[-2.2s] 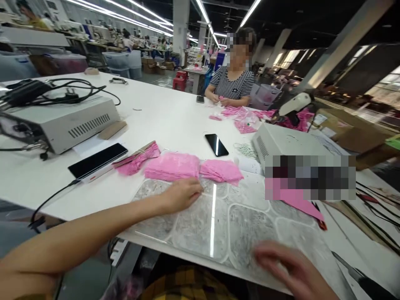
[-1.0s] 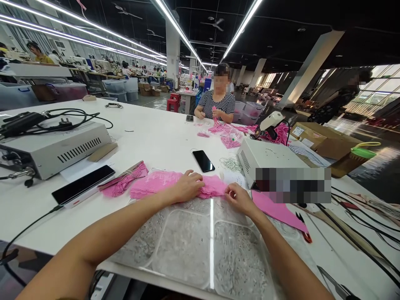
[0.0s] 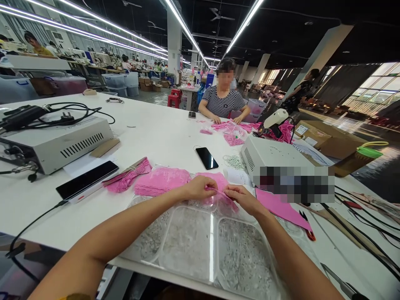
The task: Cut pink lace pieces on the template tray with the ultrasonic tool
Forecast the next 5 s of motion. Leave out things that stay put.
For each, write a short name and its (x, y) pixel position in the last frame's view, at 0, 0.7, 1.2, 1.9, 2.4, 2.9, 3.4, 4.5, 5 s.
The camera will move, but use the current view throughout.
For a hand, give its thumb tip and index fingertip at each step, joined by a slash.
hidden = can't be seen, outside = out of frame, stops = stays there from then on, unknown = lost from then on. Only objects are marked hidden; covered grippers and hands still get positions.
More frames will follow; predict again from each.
pink lace piece: (217, 187) (197, 232) (194, 233) (194, 228) (193, 227) (194, 226) (193, 224) (189, 233) (189, 233)
left hand: (214, 192)/(215, 192) (172, 243)/(177, 244) (167, 255)/(163, 260) (171, 263)/(183, 259) (174, 261)/(186, 256) (174, 261)/(187, 255) (172, 256)/(186, 252) (189, 210)/(194, 210) (189, 193)/(192, 195)
right hand: (223, 191)/(226, 198) (223, 250)/(208, 249) (200, 253)/(192, 257) (191, 249)/(190, 254) (191, 244)/(193, 252) (190, 243)/(195, 250) (190, 241)/(194, 249) (209, 189)/(209, 189) (206, 183)/(206, 188)

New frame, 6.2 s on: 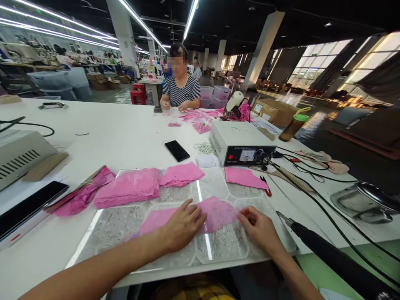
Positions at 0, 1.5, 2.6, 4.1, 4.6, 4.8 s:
pink lace piece: (217, 213) (250, 224) stops
plain pink fabric piece: hidden (241, 174) (227, 200) (218, 212) stops
plain pink fabric piece: hidden hidden (229, 201) (223, 214) hidden hidden
left hand: (196, 221)/(204, 218) (232, 178)/(230, 174) (216, 200)/(214, 206) (250, 221)/(250, 224) (246, 218)/(248, 225) (246, 220)/(249, 225)
right hand: (237, 215)/(239, 219) (239, 183)/(235, 183) (246, 203)/(239, 202) (263, 221)/(258, 220) (262, 228)/(257, 226) (262, 224)/(260, 229)

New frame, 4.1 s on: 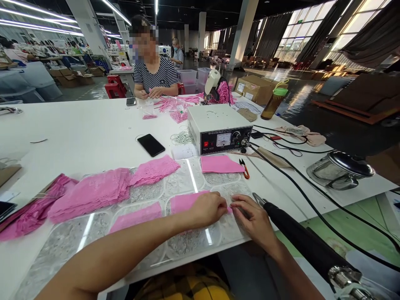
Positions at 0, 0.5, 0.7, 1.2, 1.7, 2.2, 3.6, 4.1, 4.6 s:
plain pink fabric piece: (193, 205) (191, 205) (191, 205) (190, 204) (190, 203) (189, 203) (190, 208) (189, 207) (137, 229)
plain pink fabric piece: (194, 208) hidden hidden hidden hidden hidden (196, 215) stops
left hand: (224, 209)/(225, 212) (220, 207)/(222, 213) (220, 209)/(223, 213) (223, 216)/(224, 213) (224, 210)/(223, 214) (219, 207)/(222, 215) (216, 203)/(220, 210) (185, 187)/(187, 190) (106, 230)/(100, 239)
right hand: (236, 208)/(231, 208) (234, 215)/(230, 213) (234, 211)/(233, 216) (234, 210)/(233, 215) (233, 205)/(233, 213) (234, 207)/(232, 211) (230, 210)/(228, 212) (188, 216)/(197, 216) (166, 214)/(166, 218)

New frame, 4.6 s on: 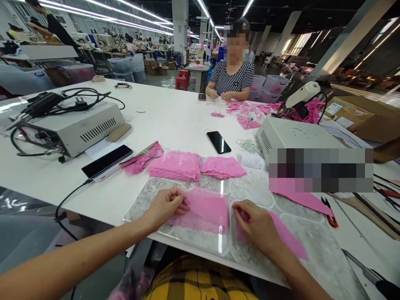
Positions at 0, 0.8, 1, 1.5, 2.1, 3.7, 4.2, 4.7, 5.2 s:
ultrasonic tool with black handle: (383, 286) (383, 286) (383, 286) (383, 286) (383, 286) (397, 283) (306, 240) (293, 237) (292, 236)
plain pink fabric piece: (206, 208) (204, 209) (204, 208) (205, 213) (205, 215) (211, 217) stops
left hand: (191, 197)/(186, 201) (185, 207)/(178, 213) (185, 207)/(178, 213) (177, 217)/(177, 221) (171, 222)/(177, 222) (204, 230)/(218, 227) (205, 229)/(218, 229) (206, 228)/(217, 230) (205, 226)/(217, 230)
right hand: (237, 209)/(234, 213) (234, 225)/(227, 225) (234, 221)/(228, 224) (234, 227)/(228, 232) (237, 230)/(228, 233) outside (313, 251)/(301, 234) (299, 251)/(289, 235) (297, 251)/(287, 234)

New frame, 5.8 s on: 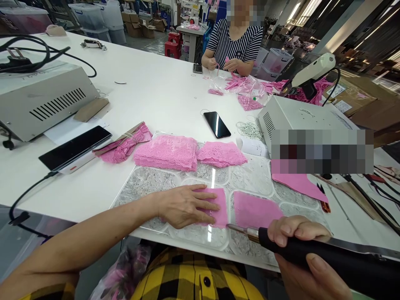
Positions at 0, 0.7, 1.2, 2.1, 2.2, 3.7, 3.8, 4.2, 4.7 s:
ultrasonic tool with black handle: (328, 257) (318, 261) (288, 258) (227, 252) (256, 246) (257, 248) (234, 252) (198, 252) (177, 268)
left hand: (203, 222)/(215, 224) (195, 213)/(208, 216) (158, 211)/(175, 213) (155, 211)/(175, 213) (153, 212)/(171, 214) (150, 213)/(168, 219) (149, 213)/(169, 218) (149, 214)/(170, 217) (151, 216)/(172, 215)

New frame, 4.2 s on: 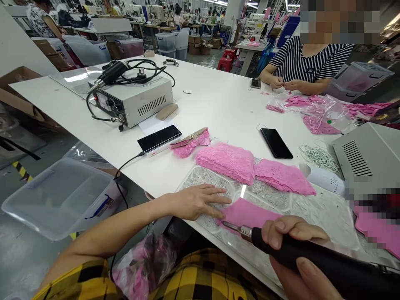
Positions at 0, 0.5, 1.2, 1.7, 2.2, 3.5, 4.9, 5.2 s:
ultrasonic tool with black handle: (316, 265) (309, 271) (303, 266) (303, 266) hidden (363, 241) (339, 234) (338, 232)
left hand: (204, 207)/(223, 218) (206, 210)/(225, 217) (206, 210)/(225, 216) (206, 209)/(226, 217) (205, 209)/(226, 217) (216, 219)/(231, 218) (199, 217)/(212, 226) (199, 217)/(212, 226)
right hand: (306, 259)/(297, 241) (309, 272)/(301, 253) (293, 264)/(287, 250) (292, 267)/(287, 253) unknown

